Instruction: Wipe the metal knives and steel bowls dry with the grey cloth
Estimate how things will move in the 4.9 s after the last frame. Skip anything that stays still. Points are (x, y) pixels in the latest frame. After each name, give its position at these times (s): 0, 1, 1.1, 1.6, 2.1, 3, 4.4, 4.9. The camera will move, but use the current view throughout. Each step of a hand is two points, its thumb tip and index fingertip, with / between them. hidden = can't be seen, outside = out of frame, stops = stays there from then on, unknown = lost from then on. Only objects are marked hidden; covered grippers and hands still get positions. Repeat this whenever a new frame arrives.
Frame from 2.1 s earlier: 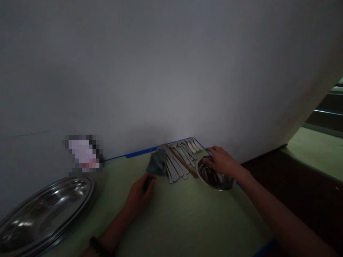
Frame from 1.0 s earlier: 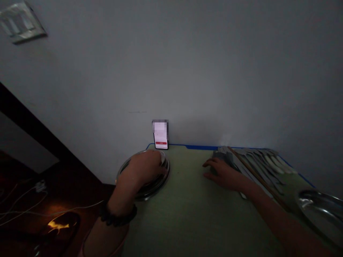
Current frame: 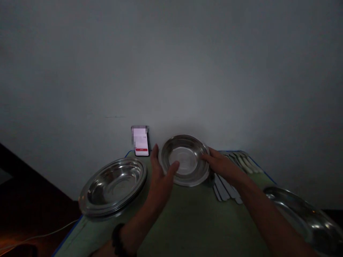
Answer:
small steel bowl: (184, 161) (183, 180) (187, 188) (192, 196) (193, 194) (185, 181) (183, 170) (183, 165)
grey cloth: (202, 162) (204, 158) (207, 152) (196, 168) (199, 172) (187, 164) (196, 167) (196, 166)
left hand: (174, 163)/(161, 147) (166, 174)/(167, 169) (170, 175)/(170, 170) (177, 184)/(173, 167) (180, 184)/(174, 170) (175, 177)/(176, 171) (182, 181)/(182, 187) (183, 181)/(184, 187)
right hand: (199, 155)/(193, 152) (211, 163)/(206, 150) (214, 152)/(211, 141) (204, 152)/(198, 146) (205, 154)/(202, 146) (191, 162)/(187, 157) (192, 163)/(192, 167) (191, 163)/(191, 170)

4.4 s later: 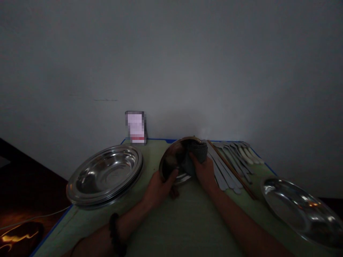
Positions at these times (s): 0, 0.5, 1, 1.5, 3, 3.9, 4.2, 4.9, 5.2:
small steel bowl: (181, 160) (181, 154) (188, 150) (186, 150) (183, 150) (189, 159) (188, 158) (188, 152) (188, 152)
left hand: (180, 171)/(179, 177) (181, 171)/(182, 176) (174, 169)/(174, 170) (171, 165)/(167, 165) (180, 172)/(175, 168) (183, 184)/(177, 165) (181, 178)/(174, 159) (171, 166)/(168, 163) (179, 173)/(176, 168)
right hand: (191, 153)/(191, 157) (190, 152)/(189, 160) (195, 149)/(192, 155) (193, 150)/(191, 154) (190, 152)/(190, 155) (193, 152)/(196, 147) (194, 151)/(194, 148) (195, 151)/(197, 147) (194, 151)/(196, 150)

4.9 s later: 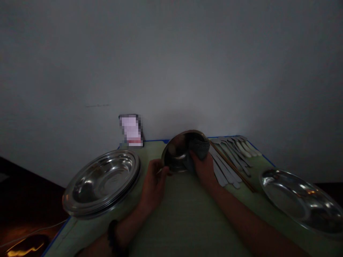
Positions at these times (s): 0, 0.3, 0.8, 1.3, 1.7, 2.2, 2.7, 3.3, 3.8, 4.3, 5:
small steel bowl: (184, 151) (184, 152) (184, 143) (185, 153) (181, 151) (180, 116) (177, 122) (175, 120) (197, 120) (183, 114) (175, 120)
grey cloth: (197, 151) (197, 152) (207, 130) (199, 121) (189, 126) (198, 122) (206, 115) (197, 121) (212, 111) (209, 117) (200, 122)
left hand: (168, 167)/(165, 165) (177, 174)/(174, 168) (168, 171)/(160, 161) (170, 147)/(181, 142) (168, 142)/(175, 139) (165, 108)/(165, 99) (168, 99)/(172, 87) (167, 107)/(160, 88) (197, 121)/(190, 90) (164, 111)/(159, 96) unknown
right hand: (192, 150)/(194, 146) (191, 150)/(194, 149) (199, 133)/(202, 131) (202, 128)/(198, 116) (193, 127)/(195, 120) (193, 116)/(192, 116) (196, 114)/(199, 109) (190, 120)/(190, 117) (200, 108)/(207, 108) (199, 119)/(201, 112) (191, 121)/(190, 121)

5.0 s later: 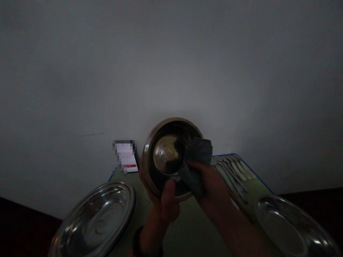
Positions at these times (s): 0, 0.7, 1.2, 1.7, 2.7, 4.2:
small steel bowl: (171, 158) (174, 159) (175, 167) (176, 161) (186, 199) (181, 152)
grey cloth: (196, 161) (200, 159) (202, 157) (195, 163) (190, 170) (206, 155)
right hand: (187, 160)/(187, 157) (192, 157)/(191, 152) (194, 161)/(196, 146) (187, 162)/(187, 158) (199, 169)/(197, 164) (201, 152)/(201, 148)

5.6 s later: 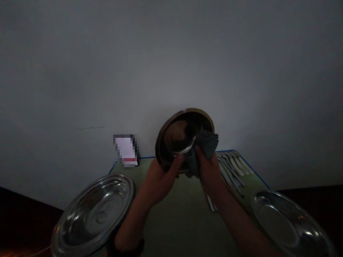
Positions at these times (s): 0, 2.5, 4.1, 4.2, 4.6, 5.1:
small steel bowl: (184, 141) (168, 177) (173, 176) (173, 177) (181, 187) (175, 182)
grey cloth: hidden (181, 169) (171, 189) (174, 189) (186, 181) (193, 176)
left hand: (180, 156)/(177, 146) (158, 176)/(164, 173) (155, 175)/(162, 175) (155, 175)/(162, 175) (160, 178)/(167, 176) (158, 175)/(164, 172)

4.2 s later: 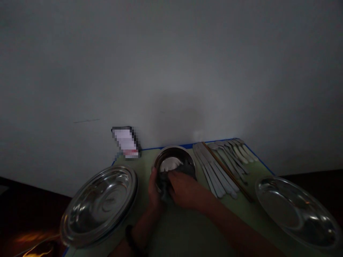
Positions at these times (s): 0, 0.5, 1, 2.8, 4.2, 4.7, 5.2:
small steel bowl: (174, 166) (183, 176) (177, 171) (177, 166) (173, 167) (181, 180) (169, 163)
grey cloth: (176, 178) (187, 170) (195, 165) (183, 169) (185, 157) (181, 160) (180, 165)
left hand: (156, 166)/(162, 165) (161, 168)/(168, 166) (159, 165)/(165, 162) (162, 164)/(166, 159) (158, 161)/(165, 156) (166, 169)/(173, 164) (158, 168)/(155, 157)
right hand: (171, 186)/(167, 183) (174, 174)/(167, 167) (187, 172)/(181, 167) (169, 176)/(166, 168) (176, 175)/(171, 161) (183, 159)/(186, 141) (182, 158)/(180, 156)

